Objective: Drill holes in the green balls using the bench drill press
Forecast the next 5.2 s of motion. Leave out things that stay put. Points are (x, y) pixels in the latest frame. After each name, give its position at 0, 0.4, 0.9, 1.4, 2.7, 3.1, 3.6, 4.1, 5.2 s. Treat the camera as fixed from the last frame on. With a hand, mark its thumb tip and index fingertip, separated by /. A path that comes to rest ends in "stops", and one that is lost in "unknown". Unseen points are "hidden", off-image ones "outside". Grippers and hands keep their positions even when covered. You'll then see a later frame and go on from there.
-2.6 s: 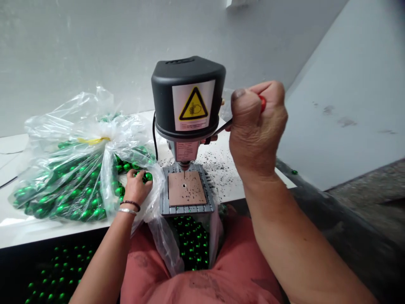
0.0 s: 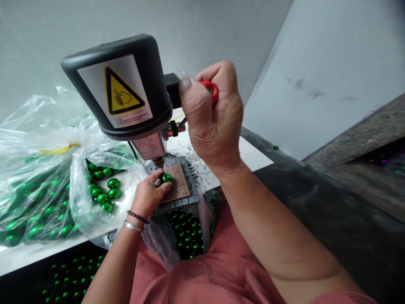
drill press lever with red knob: (208, 94) (210, 123) (208, 158) (207, 160) (204, 91) (206, 90) (206, 90) (210, 140) (200, 104)
shiny green ball: hidden hidden hidden hidden (153, 187) (160, 178) (167, 179) stops
left hand: (168, 182)/(165, 173) (170, 183)/(167, 171) (169, 184)/(166, 175) (170, 184)/(166, 174) (152, 187)/(153, 181) (165, 180)/(161, 175) (170, 183)/(166, 175) stops
right hand: (187, 75)/(201, 99) (193, 115)/(202, 128) (195, 154)/(195, 152) (196, 155)/(197, 153) (182, 76)/(190, 97) (182, 71)/(192, 95) (182, 72)/(193, 95) (194, 137)/(199, 143) (187, 83)/(191, 106)

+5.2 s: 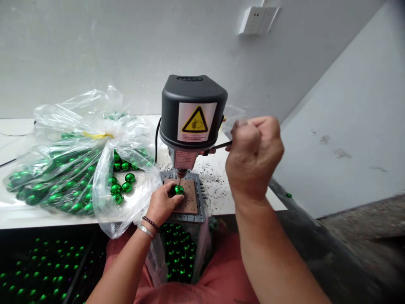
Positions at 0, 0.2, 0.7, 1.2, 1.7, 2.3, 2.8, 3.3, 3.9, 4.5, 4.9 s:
drill press lever with red knob: (248, 140) (246, 132) (244, 133) (248, 136) (257, 135) (258, 137) (258, 139) (259, 139) (252, 159) (246, 173) (243, 177)
shiny green ball: (130, 178) (130, 178) (136, 178) (141, 178) (167, 184) (177, 189) (174, 186) (179, 190) stops
shiny green ball: (127, 187) (127, 187) (133, 189) (140, 190) (162, 198) hidden hidden hidden hidden hidden hidden
left hand: (182, 196)/(181, 188) (181, 205)/(179, 193) (136, 177)/(133, 169) (144, 176)/(144, 171) (171, 186)/(170, 179) (179, 192)/(178, 180) (176, 191)/(173, 180) (181, 195)/(180, 182) (182, 194)/(179, 183) (182, 193)/(179, 185) (182, 194)/(179, 187)
right hand: (245, 123)/(238, 138) (243, 107)/(237, 126) (243, 112)/(237, 128) (244, 118)/(238, 130) (245, 118)/(241, 133) (248, 122)/(245, 137) (248, 123)/(244, 138) (249, 124)/(244, 138) (234, 152)/(241, 160) (229, 171)/(227, 169) (227, 177)/(225, 168)

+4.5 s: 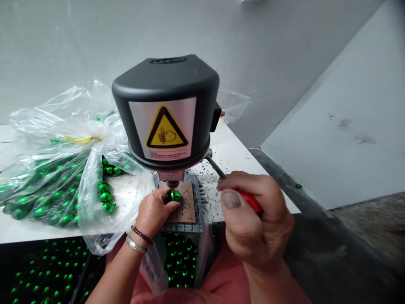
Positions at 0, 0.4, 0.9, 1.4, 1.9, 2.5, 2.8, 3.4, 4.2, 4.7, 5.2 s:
drill press lever with red knob: (247, 200) (242, 203) (239, 211) (246, 173) (258, 173) (259, 175) (260, 175) (260, 178) (245, 202) (238, 208) (225, 214)
shiny green ball: (175, 196) (174, 197) (174, 196) (171, 221) hidden hidden hidden hidden hidden hidden hidden
shiny green ball: hidden hidden hidden hidden (149, 223) (159, 209) (163, 195) (173, 197) stops
left hand: (176, 201)/(174, 190) (176, 201)/(174, 193) (176, 202)/(173, 190) (172, 232)/(174, 211) (136, 198)/(152, 209) (158, 209)/(160, 200) (169, 200)/(165, 187) (174, 203)/(173, 188) stops
right hand: (223, 195)/(219, 191) (220, 199)/(218, 189) (220, 203)/(216, 196) (234, 152)/(228, 164) (231, 155)/(228, 163) (233, 158)/(231, 168) (236, 161)/(229, 166) (237, 166)/(229, 167) (223, 190)/(222, 190) (221, 197)/(217, 195) (216, 206)/(214, 199)

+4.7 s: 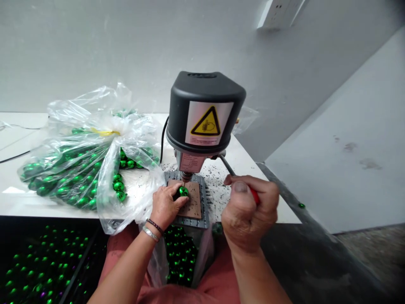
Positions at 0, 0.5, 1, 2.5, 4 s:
drill press lever with red knob: (251, 193) (238, 201) (262, 155) (270, 165) (269, 173)
shiny green ball: (183, 193) (183, 194) (181, 222) hidden hidden
shiny green ball: hidden hidden hidden (163, 195) (183, 192)
left hand: (185, 197)/(182, 185) (186, 198)/(183, 185) (183, 234)/(188, 214) (163, 194)/(164, 190) (186, 196)/(185, 185)
right hand: (237, 184)/(233, 183) (230, 194)/(228, 189) (256, 133)/(247, 146) (255, 147)/(246, 155) (251, 158)/(250, 169)

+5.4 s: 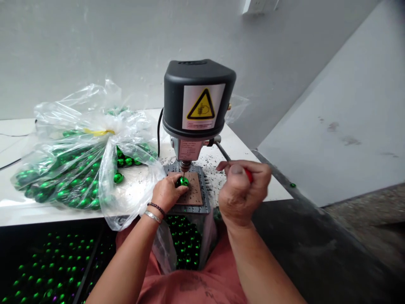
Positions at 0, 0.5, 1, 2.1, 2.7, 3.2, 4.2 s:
drill press lever with red knob: (244, 174) (257, 135) (262, 135) (266, 141) (260, 153) (250, 170) (259, 127)
shiny green ball: (183, 182) (186, 216) hidden hidden hidden hidden hidden
shiny green ball: hidden hidden (169, 193) (181, 182) (184, 182) (184, 182) (180, 186)
left hand: (186, 187)/(184, 175) (186, 220)/(186, 202) (169, 185)/(172, 184) (185, 186)/(183, 176) (187, 187)/(187, 175) (187, 187)/(187, 175) (184, 192)/(181, 179)
right hand: (236, 166)/(232, 166) (252, 119)/(245, 133) (250, 120)/(246, 132) (253, 130)/(247, 138) (242, 144)/(244, 152) (236, 161)/(235, 162) (254, 103)/(246, 123)

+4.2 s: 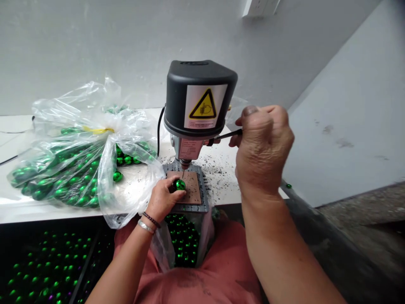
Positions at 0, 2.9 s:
left hand: (183, 191)/(181, 178) (47, 105)/(5, 77)

